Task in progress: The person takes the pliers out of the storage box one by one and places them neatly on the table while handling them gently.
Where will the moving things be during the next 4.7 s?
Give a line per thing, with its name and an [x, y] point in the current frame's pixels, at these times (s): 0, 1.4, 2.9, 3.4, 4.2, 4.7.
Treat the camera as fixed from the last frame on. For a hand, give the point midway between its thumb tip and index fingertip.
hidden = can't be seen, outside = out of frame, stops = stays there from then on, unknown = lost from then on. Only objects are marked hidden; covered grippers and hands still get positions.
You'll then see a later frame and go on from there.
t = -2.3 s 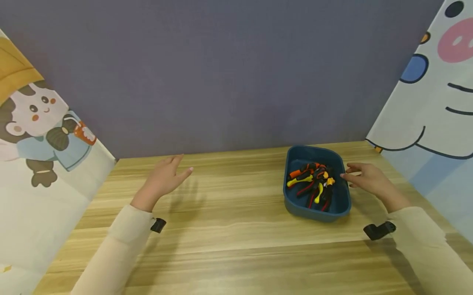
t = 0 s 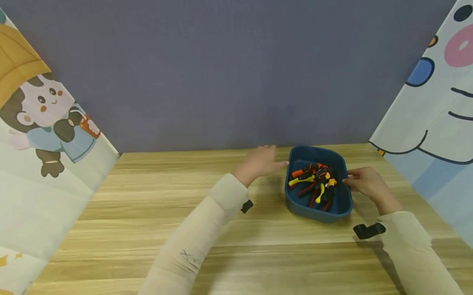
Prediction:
black-handled pliers with red-orange trim: [317, 167] hidden [327, 167] [326, 167] [324, 157] [314, 156]
left hand: [284, 154] [326, 179] [329, 177] [328, 177] [328, 168] [317, 167]

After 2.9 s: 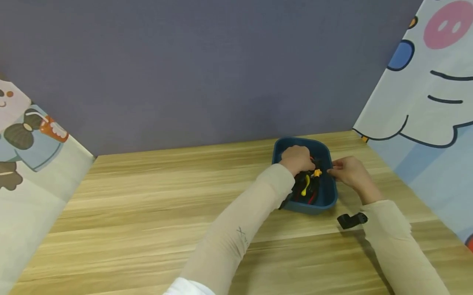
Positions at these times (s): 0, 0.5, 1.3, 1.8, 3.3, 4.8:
black-handled pliers with red-orange trim: [311, 160] [310, 159] [308, 150] [298, 149] [260, 157] [253, 169]
left hand: [313, 169] [312, 170] [312, 161] [301, 161] [263, 169] [257, 180]

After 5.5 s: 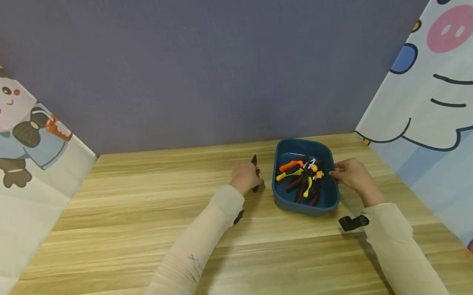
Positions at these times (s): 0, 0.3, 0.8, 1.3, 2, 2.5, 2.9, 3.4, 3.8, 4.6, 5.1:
left hand: [260, 183] [259, 183] [259, 183] [258, 183] [261, 170] [272, 156] [284, 158] [292, 160] [297, 161] [304, 169] [303, 172]

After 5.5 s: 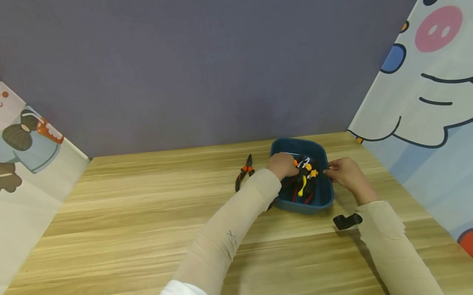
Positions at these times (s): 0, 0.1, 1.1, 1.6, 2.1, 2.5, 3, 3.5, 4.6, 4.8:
orange-handled long-nose pliers: [296, 162] [296, 162] [295, 162] [296, 163] [296, 162] [297, 160] [296, 159] [297, 158] [286, 157] [282, 157]
left hand: [297, 173] [296, 173] [294, 169] [294, 171] [296, 172] [295, 170] [296, 168] [296, 168] [285, 170] [280, 168]

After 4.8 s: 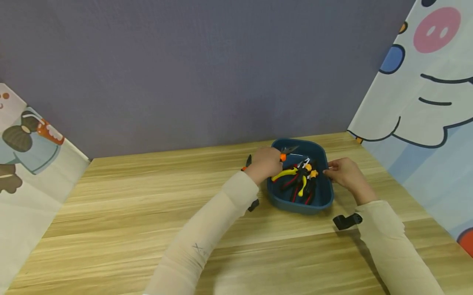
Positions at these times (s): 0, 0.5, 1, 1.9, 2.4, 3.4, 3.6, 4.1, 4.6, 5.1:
orange-handled long-nose pliers: [282, 157] [270, 161] [254, 163] [233, 170] [230, 173] [231, 173] [229, 172] [229, 173] [228, 173] [227, 177]
left hand: [280, 168] [267, 168] [255, 171] [235, 174] [229, 176] [232, 180] [232, 182] [232, 183] [231, 180] [232, 175]

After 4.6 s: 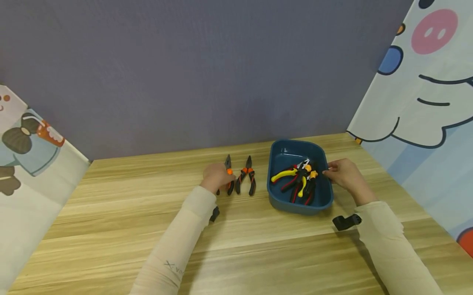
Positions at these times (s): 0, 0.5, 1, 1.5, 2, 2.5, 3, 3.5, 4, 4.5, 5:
left hand: [231, 181] [232, 176] [243, 171] [254, 170] [268, 170] [280, 174] [291, 177] [300, 178] [310, 177] [318, 181] [318, 181]

